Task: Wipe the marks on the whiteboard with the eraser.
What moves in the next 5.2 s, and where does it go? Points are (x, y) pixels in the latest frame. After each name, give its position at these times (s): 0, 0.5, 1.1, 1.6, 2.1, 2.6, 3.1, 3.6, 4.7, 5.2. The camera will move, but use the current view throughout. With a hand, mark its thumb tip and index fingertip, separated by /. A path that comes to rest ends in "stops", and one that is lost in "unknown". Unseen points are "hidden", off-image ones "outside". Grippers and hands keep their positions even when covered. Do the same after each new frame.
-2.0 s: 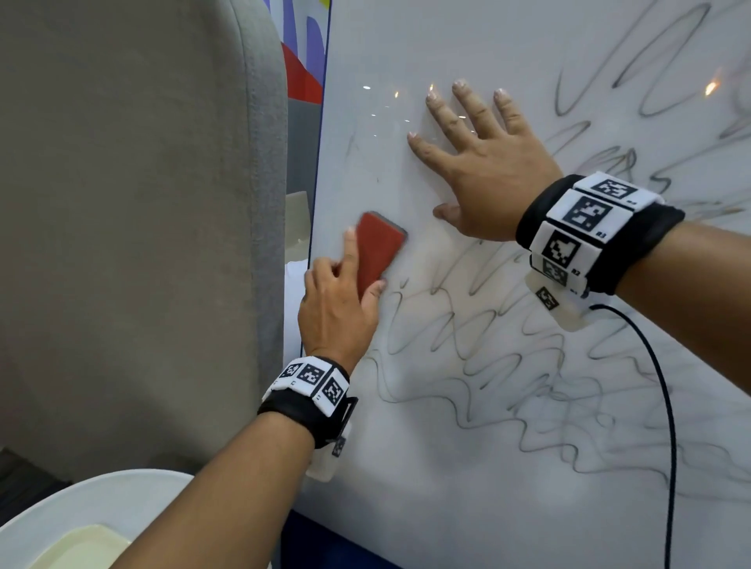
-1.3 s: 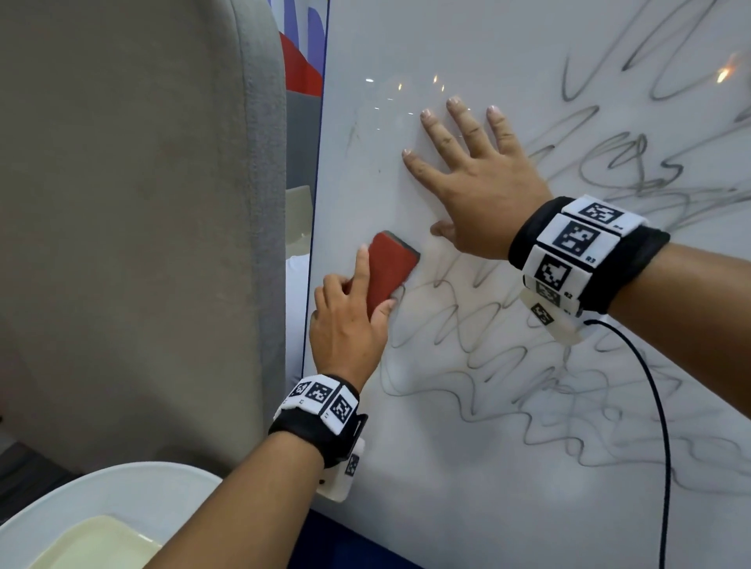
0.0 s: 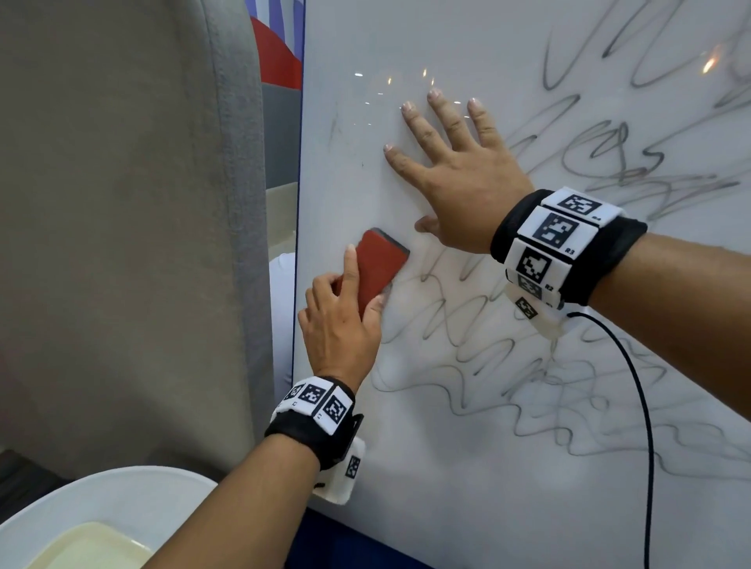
red whiteboard eraser: (375, 267) (370, 248) (384, 275) (375, 248) (372, 259) (367, 263) (357, 261) (352, 283) (339, 302) (337, 311)
left hand: (378, 293)/(343, 247) (376, 280)/(340, 233) (376, 306)/(364, 250) (378, 271)/(333, 208) (369, 322)/(315, 246) (365, 342)/(317, 266) (363, 345)/(313, 275) (354, 360)/(305, 297) (348, 360)/(296, 296) (349, 360)/(294, 296)
right hand: (421, 221)/(395, 139) (421, 223)/(396, 141) (420, 225)/(393, 141) (407, 246)/(376, 225) (417, 274)/(390, 243) (407, 278)/(378, 253) (395, 277)/(370, 252) (389, 303)/(367, 278) (370, 311)/(351, 300) (363, 318)/(349, 310)

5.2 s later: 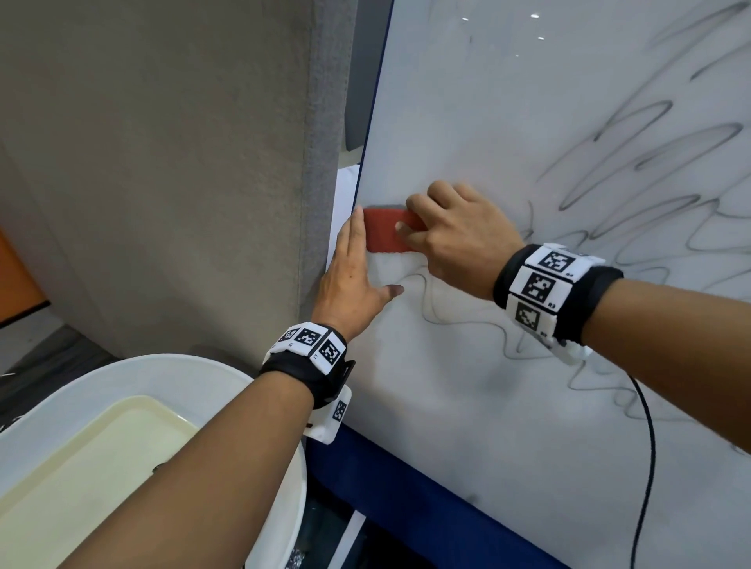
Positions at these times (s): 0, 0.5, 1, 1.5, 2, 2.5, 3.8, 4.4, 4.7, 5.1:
red whiteboard eraser: (401, 230) (401, 252) (414, 236) (420, 233) (419, 234) (414, 266) (397, 309) (414, 297) (419, 256) (412, 274)
left hand: (403, 286)/(353, 207) (402, 288)/(353, 210) (426, 316)/(365, 235) (432, 321)/(363, 247) (431, 320)/(362, 254) (432, 322)/(359, 256) (407, 322)/(356, 266) (405, 315)/(401, 278) (419, 282)/(394, 235) (424, 298)/(391, 260)
right hand: (431, 240)/(413, 230) (423, 260)/(415, 257) (452, 249)/(428, 233) (454, 247)/(433, 228) (452, 250)/(431, 230) (443, 284)/(427, 263) (428, 323)/(414, 305) (440, 324)/(430, 278) (495, 345)/(507, 268) (511, 347)/(507, 271)

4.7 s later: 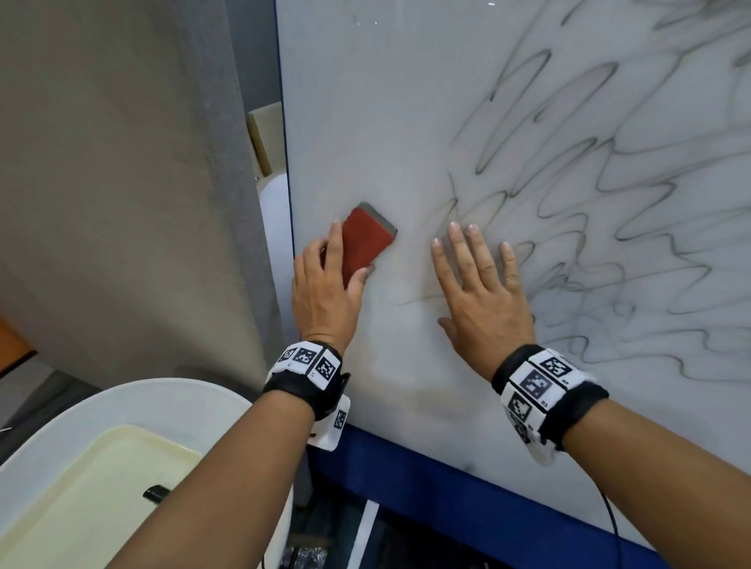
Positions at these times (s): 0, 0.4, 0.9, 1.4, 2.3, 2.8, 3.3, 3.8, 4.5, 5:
red whiteboard eraser: (363, 242) (361, 261) (377, 246) (384, 266) (443, 265) (440, 271) (411, 262) (451, 280) (424, 282) (438, 287)
left hand: (367, 267)/(334, 226) (375, 282)/(337, 250) (390, 271)/(349, 238) (410, 278)/(362, 253) (453, 287)/(417, 248) (447, 288)/(411, 251) (436, 278)/(387, 253) (467, 297)/(425, 263) (457, 295)/(409, 273) (467, 297)/(417, 278)
right hand: (451, 316)/(444, 239) (467, 315)/(445, 242) (475, 308)/(473, 234) (479, 308)/(474, 237) (492, 312)/(502, 233) (495, 317)/(505, 240) (507, 332)/(521, 256) (511, 332)/(521, 260) (523, 341)/(561, 266) (519, 339)/(559, 268)

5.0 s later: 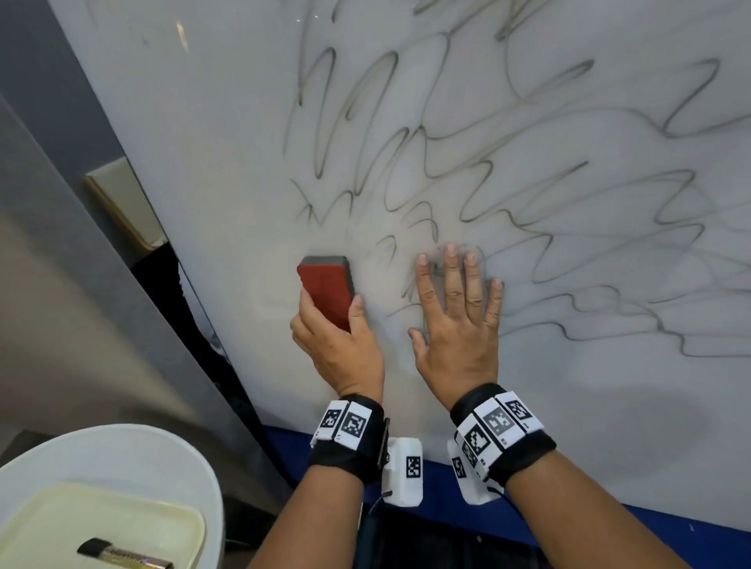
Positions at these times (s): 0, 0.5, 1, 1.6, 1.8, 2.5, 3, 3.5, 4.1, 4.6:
red whiteboard eraser: (327, 293) (389, 294) (395, 293) (399, 289) (392, 290) (436, 308) (429, 311) (402, 285) (347, 231) (345, 215)
left hand: (358, 298)/(306, 288) (399, 312)/(357, 285) (404, 312)/(364, 282) (420, 306)/(371, 282) (417, 304)/(369, 280) (440, 329)/(406, 292) (432, 330)/(397, 297) (410, 305)/(370, 271) (365, 253)/(313, 219) (365, 238)/(310, 201)
right hand: (418, 330)/(429, 257) (435, 336)/(467, 266) (434, 333)/(465, 265) (456, 341)/(491, 272) (455, 344)/(490, 273) (460, 348)/(492, 276) (456, 346)/(488, 277) (453, 344)/(491, 275) (436, 262)/(503, 179) (424, 255)/(484, 164)

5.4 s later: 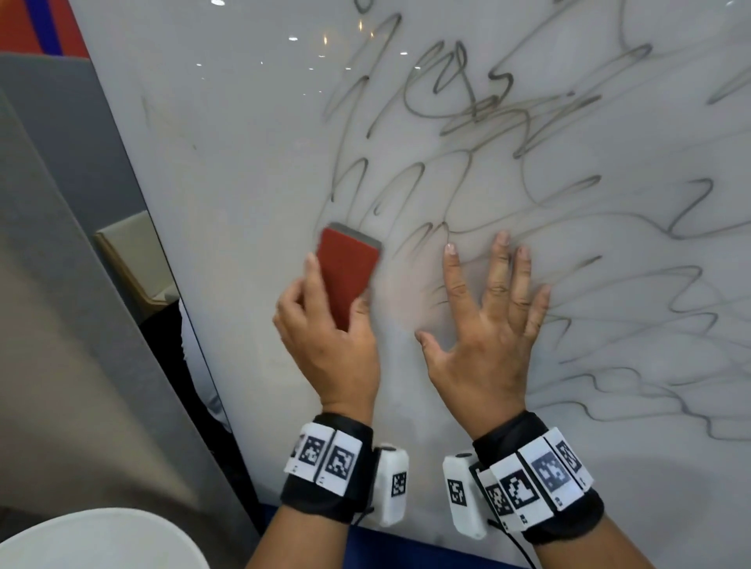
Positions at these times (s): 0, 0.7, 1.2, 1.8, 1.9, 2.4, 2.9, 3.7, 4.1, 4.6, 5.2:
red whiteboard eraser: (346, 270) (304, 248) (319, 229) (338, 211) (325, 203) (377, 224) (372, 197) (382, 159) (390, 137) (345, 73) (410, 80)
left hand: (364, 292)/(310, 258) (331, 270)/(270, 239) (339, 255)/(282, 215) (359, 239)/(302, 197) (351, 232)/(292, 191) (377, 256)/(338, 200) (369, 228)/(330, 170) (381, 201)/(339, 133) (394, 180)/(345, 111) (361, 123)/(297, 59) (406, 137)/(364, 50)
right hand: (421, 333)/(458, 246) (416, 316)/(448, 227) (415, 320)/(447, 229) (412, 281)/(451, 176) (412, 284)/(449, 181) (410, 283)/(449, 184) (410, 283)/(451, 185) (427, 231)/(477, 103) (425, 229)/(475, 105) (432, 179)/(488, 32) (430, 179)/(490, 33)

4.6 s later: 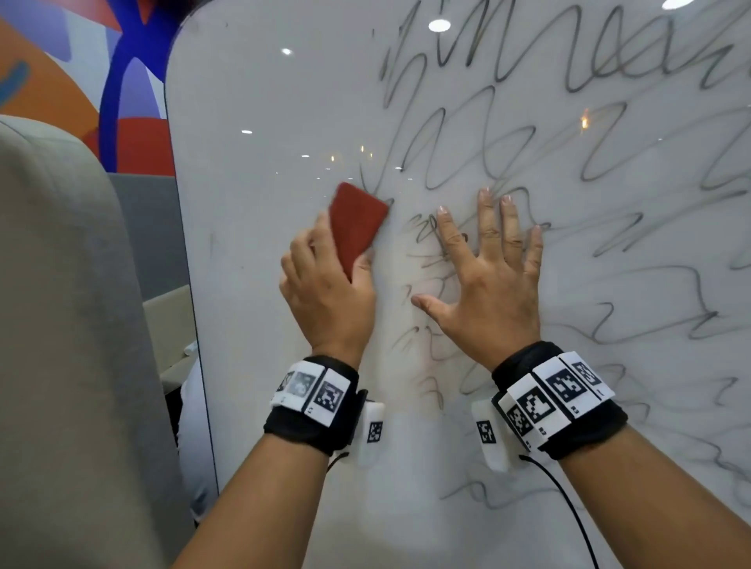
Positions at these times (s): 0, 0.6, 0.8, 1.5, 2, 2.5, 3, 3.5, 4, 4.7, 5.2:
red whiteboard eraser: (354, 225) (398, 232) (353, 200) (395, 200) (373, 152) (393, 144) (403, 141) (370, 83) (370, 48) (449, 22) (446, 87)
left hand: (365, 255)/(323, 217) (396, 266)/(368, 215) (362, 234)/(323, 189) (388, 234)/(368, 179) (379, 191)/(342, 138) (398, 185)/(360, 131) (396, 181)/(371, 118) (384, 122)/(335, 69) (382, 87)/(333, 35) (443, 66)/outside (438, 129)/(407, 25)
right hand: (415, 294)/(447, 209) (414, 295)/(448, 210) (414, 297)/(447, 212) (415, 299)/(449, 214) (425, 248)/(464, 141) (424, 243)/(463, 135) (435, 217)/(470, 110) (437, 219)/(469, 109) (436, 220)/(467, 115) (435, 221)/(465, 118) (473, 119)/(470, 73)

